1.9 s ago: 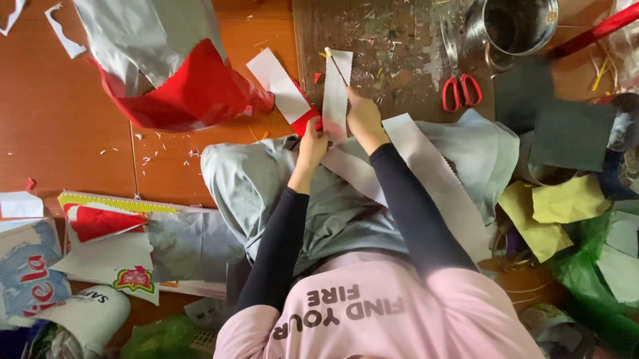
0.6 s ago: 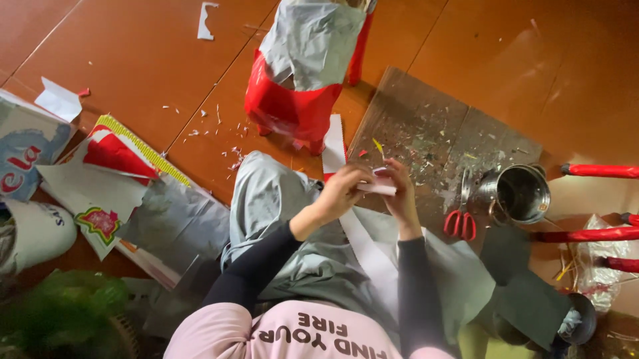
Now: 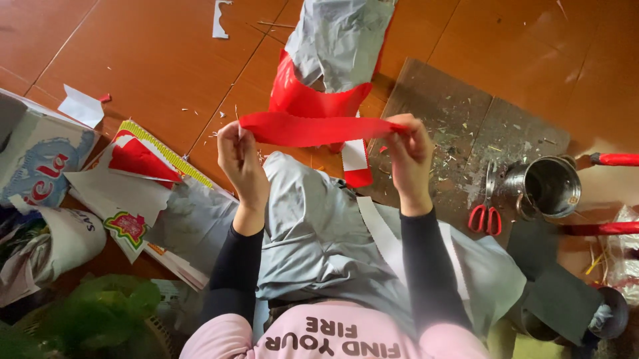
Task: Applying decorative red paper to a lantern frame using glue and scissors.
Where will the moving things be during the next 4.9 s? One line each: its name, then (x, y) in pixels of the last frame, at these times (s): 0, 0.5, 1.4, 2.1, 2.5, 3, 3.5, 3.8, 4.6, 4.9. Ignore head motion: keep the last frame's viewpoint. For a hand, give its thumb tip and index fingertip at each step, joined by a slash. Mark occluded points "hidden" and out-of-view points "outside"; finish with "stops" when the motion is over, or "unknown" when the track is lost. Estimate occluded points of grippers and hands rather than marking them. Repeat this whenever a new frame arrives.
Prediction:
short red paper strip with white back: (319, 130) (317, 77) (324, 77) (320, 81) (317, 81) (308, 72) (308, 76) (315, 62) stops
long zigzag-edged red and white paper strips: (452, 259) (452, 259) (452, 259) (452, 259) (452, 259) (452, 259) (452, 259) (452, 259) (443, 253) (436, 240)
left hand: (248, 131)/(249, 131) (227, 34)/(234, 65) (270, 30)/(264, 55) (271, 45)/(284, 47) (269, 50)/(282, 47) (256, 61)/(270, 41) (259, 65)/(274, 46) (229, 84)/(242, 68) (367, 276)/(359, 272) (363, 245)/(366, 241)
right hand: (388, 131)/(390, 127) (399, 94)/(388, 99) (371, 95)/(364, 95) (358, 98)/(364, 79) (358, 99)/(355, 80) (336, 96)/(354, 66) (326, 103)/(358, 68) (351, 131)/(369, 108) (439, 244)/(455, 230) (424, 240)/(430, 223)

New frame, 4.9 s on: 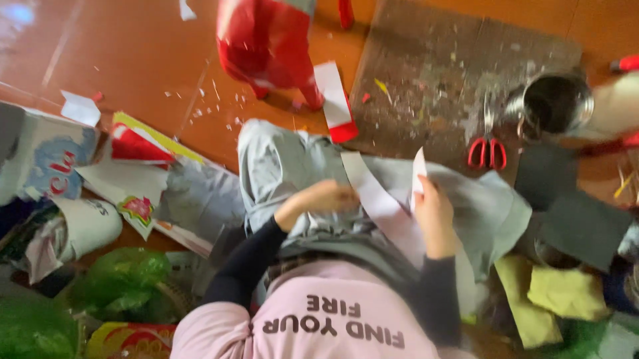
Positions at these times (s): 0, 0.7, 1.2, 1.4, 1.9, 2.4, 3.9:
long zigzag-edged red and white paper strips: (420, 189) (412, 179) (375, 194) (374, 192) (356, 185) (342, 189) (317, 168)
left hand: (353, 204)/(357, 200) (345, 162)/(349, 142) (351, 152)/(351, 150) (351, 161)/(352, 146) (275, 142)/(275, 126) (297, 177)/(297, 148) (238, 160)/(241, 140)
right hand: (417, 192)/(421, 174) (429, 204)/(435, 179) (372, 191)/(371, 173) (363, 188)/(366, 168) (391, 222)/(390, 211) (370, 210)/(366, 199) (404, 157)/(397, 148)

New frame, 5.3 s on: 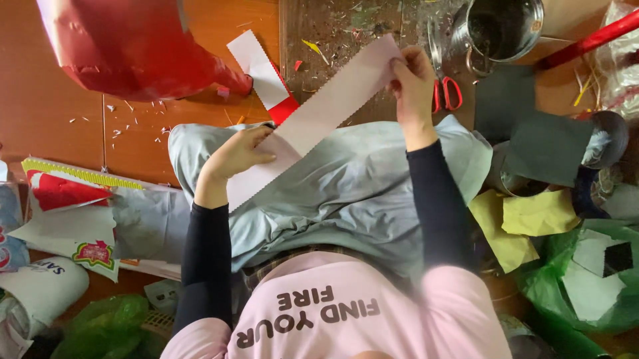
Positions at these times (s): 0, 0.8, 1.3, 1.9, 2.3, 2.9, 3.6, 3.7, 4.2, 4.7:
red-handled scissors: (442, 80) (428, 74) (341, 177) (320, 182) (315, 182) (312, 179) (308, 111) (320, 103) (390, 45) (343, 164)
long zigzag-edged red and white paper strips: (318, 118) (275, 137) (251, 151) (266, 162) (269, 161) (270, 155) (276, 146) (276, 144) (308, 115) (267, 128)
left hand: (275, 158)/(280, 134) (277, 131)/(270, 100) (254, 134)/(232, 87) (270, 156)/(272, 111) (274, 153)/(273, 133) (269, 151)/(268, 134) (281, 142)/(270, 115) (271, 144)/(249, 105) (280, 142)/(280, 126) (259, 105)/(262, 89)
right hand: (395, 61)/(398, 58) (418, 84)/(430, 71) (346, 194)/(343, 178) (320, 198)/(313, 182) (319, 197)/(309, 182) (314, 186)/(311, 182) (303, 134)/(307, 104) (312, 129)/(315, 98) (370, 67)/(377, 35) (352, 181)/(346, 160)

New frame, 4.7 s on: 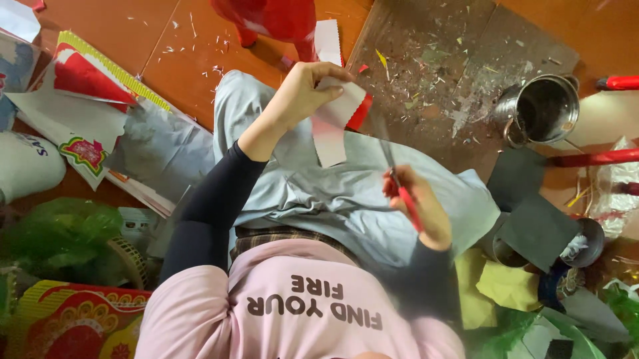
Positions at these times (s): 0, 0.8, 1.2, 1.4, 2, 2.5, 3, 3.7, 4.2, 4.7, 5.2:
red-handled scissors: (394, 177) (383, 174) (383, 174) (384, 176) (390, 165) (397, 156) (481, 133) (465, 151) stops
long zigzag-edged red and white paper strips: (335, 115) (351, 133) (351, 134) (352, 131) (343, 133) (342, 128) (348, 95) (373, 113) (373, 107) (383, 111) (375, 104)
left hand: (340, 91)/(351, 79) (371, 86)/(370, 111) (377, 90)/(373, 112) (375, 87)/(373, 114) (352, 129)/(346, 123) (345, 121)/(327, 113) (343, 79)/(352, 78) (358, 94)/(367, 101) (358, 95)/(366, 88) (332, 61)/(371, 71) (354, 97)/(359, 106)
right hand: (394, 196)/(391, 176) (378, 201)/(377, 177) (379, 201)/(377, 180) (378, 198)/(376, 178) (392, 189)/(381, 173) (404, 176)/(385, 162) (456, 130)/(466, 132) (394, 114)/(397, 107) (385, 119)/(400, 99) (402, 120)/(403, 118) (394, 121)/(400, 106)

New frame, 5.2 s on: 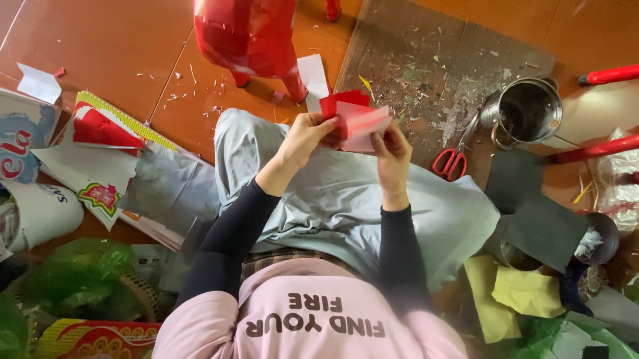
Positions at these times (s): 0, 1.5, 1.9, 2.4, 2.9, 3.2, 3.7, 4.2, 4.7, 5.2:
wooden glue stick: hidden hidden hidden (550, 146) (550, 146) (512, 156) (516, 152) (522, 145) (519, 143) (397, 104)
long zigzag-edged red and white paper strips: (355, 122) (375, 118) (383, 105) (405, 119) (397, 136) (394, 138) (395, 138) (401, 143) stops
left hand: (335, 117)/(342, 125) (359, 128)/(363, 113) (370, 129)/(370, 114) (374, 146)/(366, 108) (371, 151)/(372, 143) (363, 151)/(364, 145) (360, 146)/(360, 145) (360, 149)/(355, 147) (366, 149)/(367, 147) (366, 153)/(371, 147)
right hand: (375, 134)/(379, 121) (363, 135)/(378, 118) (351, 141)/(373, 114) (405, 129)/(419, 102) (516, 167)/(512, 161) (532, 152)/(532, 149) (542, 151)/(522, 158) (490, 172)/(507, 163) (506, 164)/(496, 159) (400, 133)/(399, 133)

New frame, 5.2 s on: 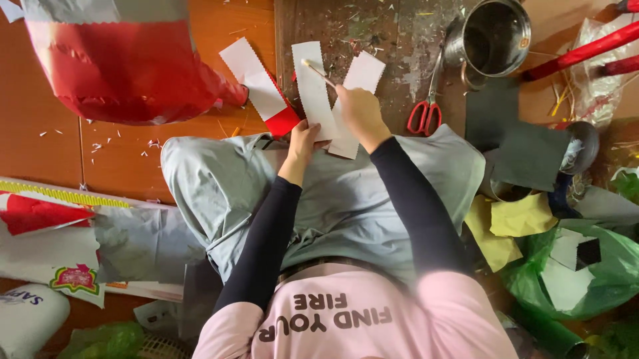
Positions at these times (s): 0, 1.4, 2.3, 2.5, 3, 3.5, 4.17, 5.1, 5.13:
wooden glue stick: (321, 76) (309, 70) (491, 76) stops
short red paper strip with white back: (313, 88) (314, 87) (312, 93) (311, 88) (194, 108) outside outside (75, 11) (78, 11)
left hand: (318, 125)/(321, 116) (314, 137)/(311, 122) (318, 134)/(314, 131) (313, 118)/(316, 108) (123, 138)/(103, 137) outside outside outside/(18, 15) (2, 45)/(20, 15)
right hand: (343, 95)/(342, 95) (330, 102)/(320, 85) (506, 97)/(492, 79) (423, 75)/(415, 62) (285, 87)/(279, 88) outside/(144, 22) (129, 8)/outside (154, 47)/(149, 7) (153, 48)/(149, 6)

